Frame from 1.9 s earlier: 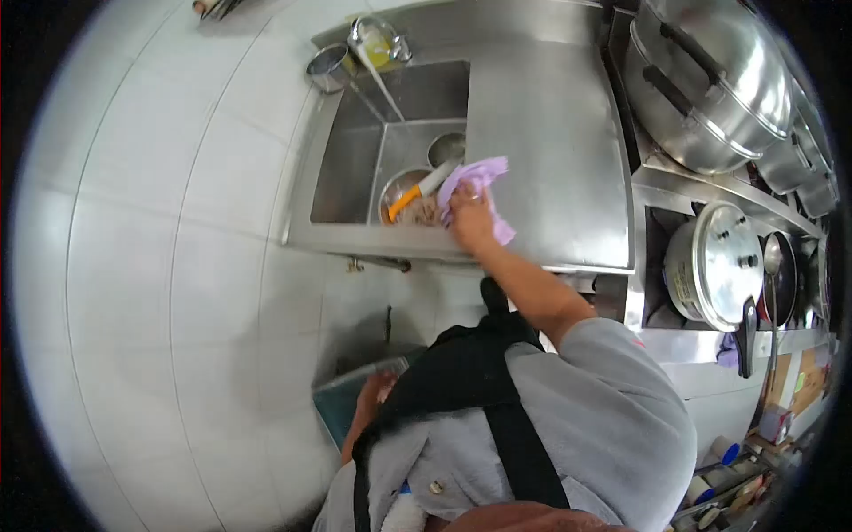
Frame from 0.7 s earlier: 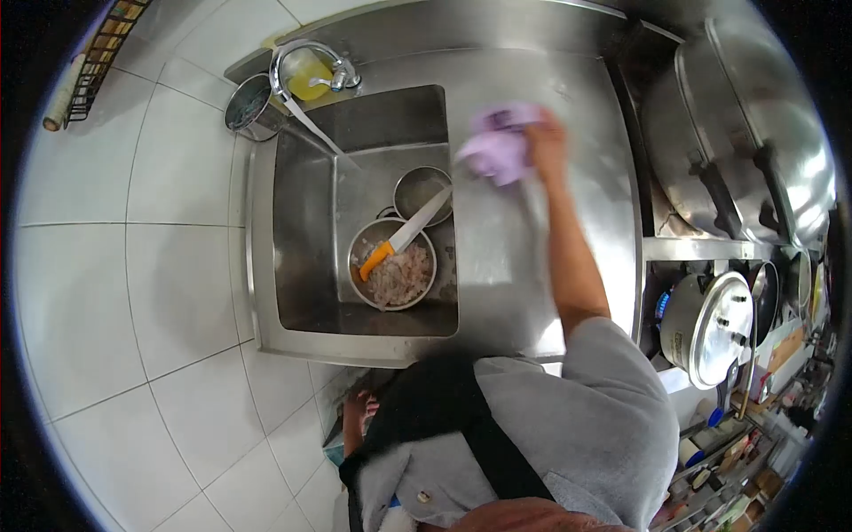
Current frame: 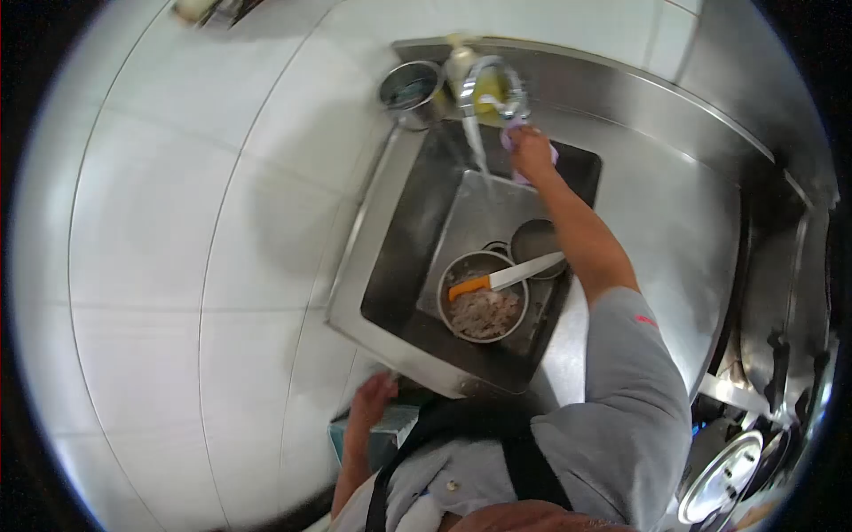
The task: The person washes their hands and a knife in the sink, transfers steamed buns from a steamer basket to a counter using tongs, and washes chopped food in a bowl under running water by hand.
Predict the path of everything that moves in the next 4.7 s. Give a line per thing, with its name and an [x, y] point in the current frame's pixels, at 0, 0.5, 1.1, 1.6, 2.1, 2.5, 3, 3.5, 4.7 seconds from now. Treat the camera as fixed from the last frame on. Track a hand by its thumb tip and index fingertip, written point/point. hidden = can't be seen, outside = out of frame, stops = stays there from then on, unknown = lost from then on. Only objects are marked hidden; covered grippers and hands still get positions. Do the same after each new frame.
purple cleaning cloth: [522, 149] [371, 272] [523, 198] [588, 139] [497, 85] [532, 91] [569, 65] [541, 14] [624, 151]
yellow soap pump bottle: [479, 84] [479, 84] [479, 84] [469, 87] [388, 171] [368, 166] [376, 161] [376, 158] [369, 161]
left hand: [386, 382]/[389, 376] [347, 247]/[353, 246] [464, 104]/[457, 93] [444, 67]/[437, 63] [339, 144]/[345, 141] [329, 143]/[334, 141] [345, 138]/[346, 137] [343, 141]/[344, 139] [485, 129]/[491, 128]
right hand: [512, 148]/[508, 136] [437, 198]/[430, 196] [514, 153]/[496, 158] [564, 98]/[560, 92] [486, 70]/[474, 69] [530, 78]/[527, 77] [537, 47]/[542, 39] outside [501, 146]/[488, 140]

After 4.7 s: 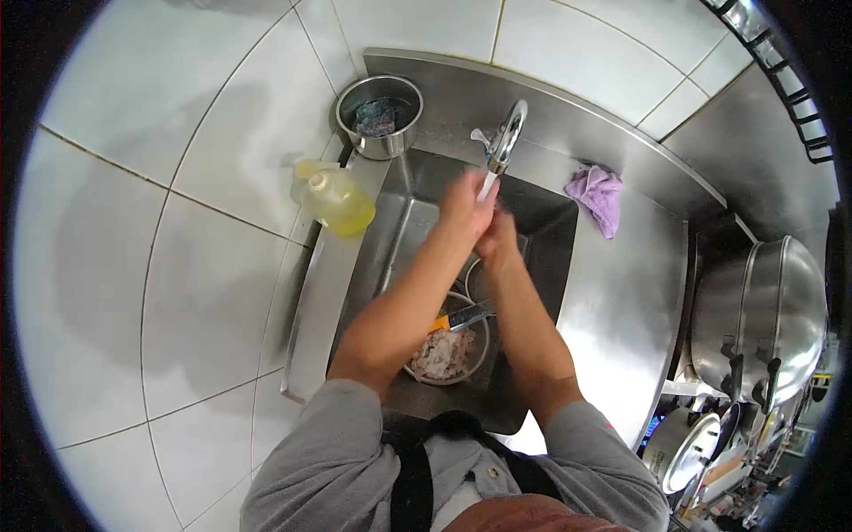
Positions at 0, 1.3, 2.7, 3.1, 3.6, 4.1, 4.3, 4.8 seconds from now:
yellow soap pump bottle: [337, 201] [337, 201] [446, 214] [462, 227] [455, 222] [443, 148] [449, 159] [456, 134]
left hand: [480, 172]/[485, 171] [472, 176]/[480, 172] [439, 206]/[427, 186] [460, 244]/[463, 218] [452, 241]/[445, 219] [463, 146]/[437, 114] [467, 182]/[450, 158] [441, 323]/[445, 310]
right hand: [493, 191]/[477, 182] [516, 155]/[520, 148] [484, 211]/[477, 209] [509, 312]/[501, 309] [489, 321]/[485, 323] [492, 305]/[491, 313] [494, 314]/[493, 322] [504, 323]/[503, 321]

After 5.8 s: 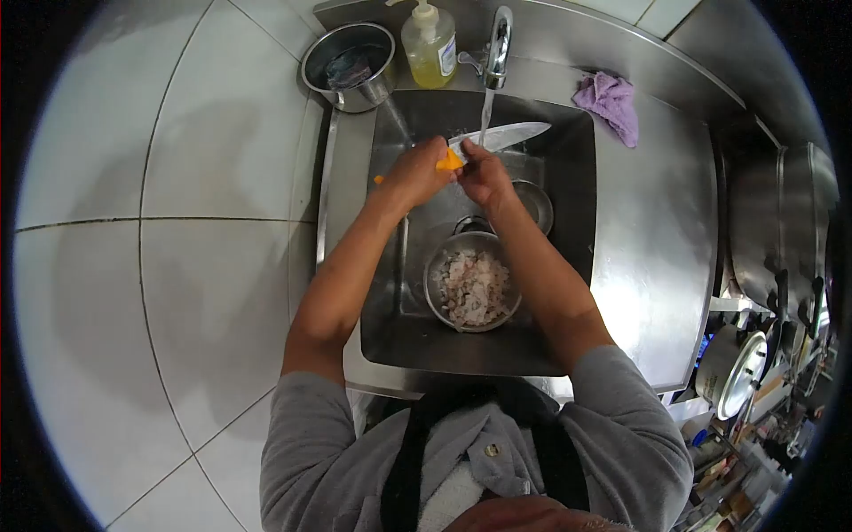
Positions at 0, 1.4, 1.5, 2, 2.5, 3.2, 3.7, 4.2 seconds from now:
orange-handled knife: [473, 146] [428, 359] [425, 415] [655, 475] [629, 518] outside outside outside
left hand: [452, 175]/[438, 158] [413, 383]/[417, 359] [473, 412]/[482, 391] [629, 485]/[648, 479] [629, 520]/[628, 513] outside outside outside
right hand: [476, 137]/[467, 138] [540, 463]/[549, 450] [544, 476]/[548, 470] [587, 506]/[586, 500] outside outside outside outside

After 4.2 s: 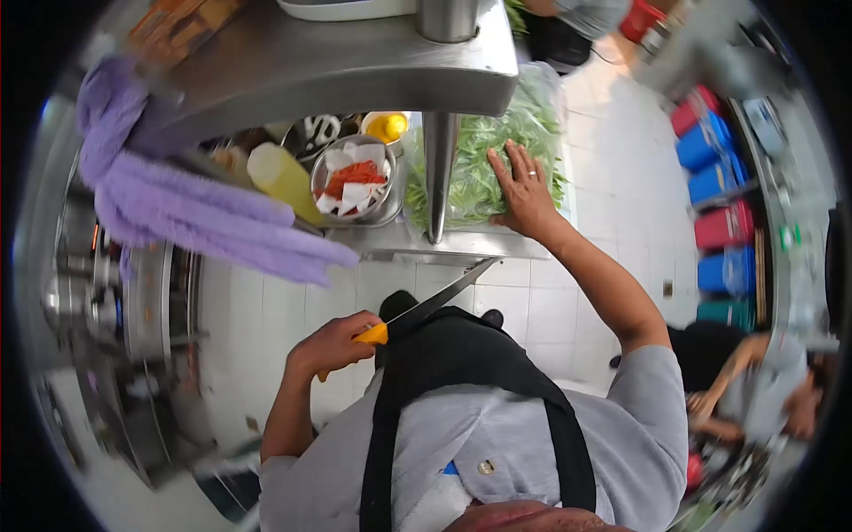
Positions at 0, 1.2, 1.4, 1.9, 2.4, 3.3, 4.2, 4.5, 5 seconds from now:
left hand: [371, 353]/[378, 332] [507, 249]/[501, 255] [419, 327]/[421, 332] [312, 424]/[314, 423] [246, 419]/[251, 421] [183, 460]/[185, 460] [121, 461]/[122, 459] [146, 439]/[149, 440] [139, 434]/[141, 435]
right hand: [502, 213]/[493, 154] [517, 209]/[511, 158] [531, 259]/[524, 196] [342, 341]/[346, 334] [301, 325]/[307, 324] [155, 400]/[158, 397] [131, 405]/[134, 405] [127, 402]/[130, 399] [125, 399]/[127, 397]

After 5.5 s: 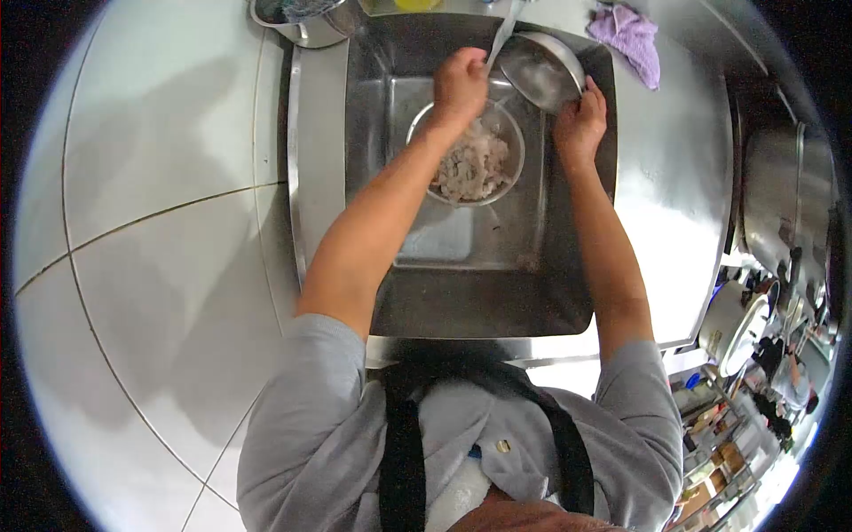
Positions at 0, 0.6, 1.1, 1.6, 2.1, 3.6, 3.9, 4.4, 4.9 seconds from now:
small empty steel bowl: [541, 72] [677, 134] [691, 137] [702, 140] stops
left hand: [478, 68]/[481, 57] [519, 164]/[522, 148] [538, 245]/[545, 232] [540, 274]/[543, 278] [528, 209]/[531, 197] [462, 129]/[460, 105] [470, 133]/[459, 118] [459, 164]/[465, 145] [401, 145]/[399, 137]
right hand: [574, 99]/[578, 91] [675, 175]/[671, 167] [691, 193]/[672, 183] [691, 189]/[670, 184] [687, 190]/[670, 177] [493, 120]/[498, 117] [495, 120]/[495, 119] [472, 170]/[480, 143] [476, 147]/[485, 131]

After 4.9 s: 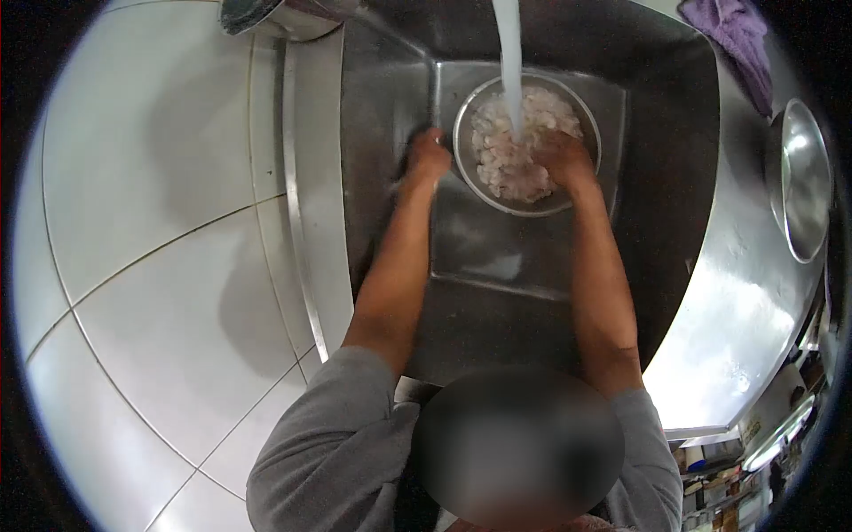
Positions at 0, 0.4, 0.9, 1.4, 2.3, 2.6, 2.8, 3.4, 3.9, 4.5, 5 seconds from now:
left hand: [446, 143]/[445, 132] [455, 151]/[455, 139] [457, 96]/[458, 90] [531, 146]/[527, 124] [543, 142]/[539, 111] [538, 134]/[536, 106] [518, 170]/[530, 144] [512, 174]/[512, 135] [531, 116]/[531, 104] [543, 136]/[541, 111] [516, 129]/[521, 117]
right hand: [533, 156]/[548, 135] [546, 166]/[557, 153] [569, 159]/[578, 145] [536, 147]/[541, 135] [569, 124]/[577, 115] [564, 117]/[561, 114] [552, 166]/[553, 136] [534, 174]/[555, 135] [532, 107]/[525, 103] [566, 128]/[577, 125] [530, 104]/[522, 104]

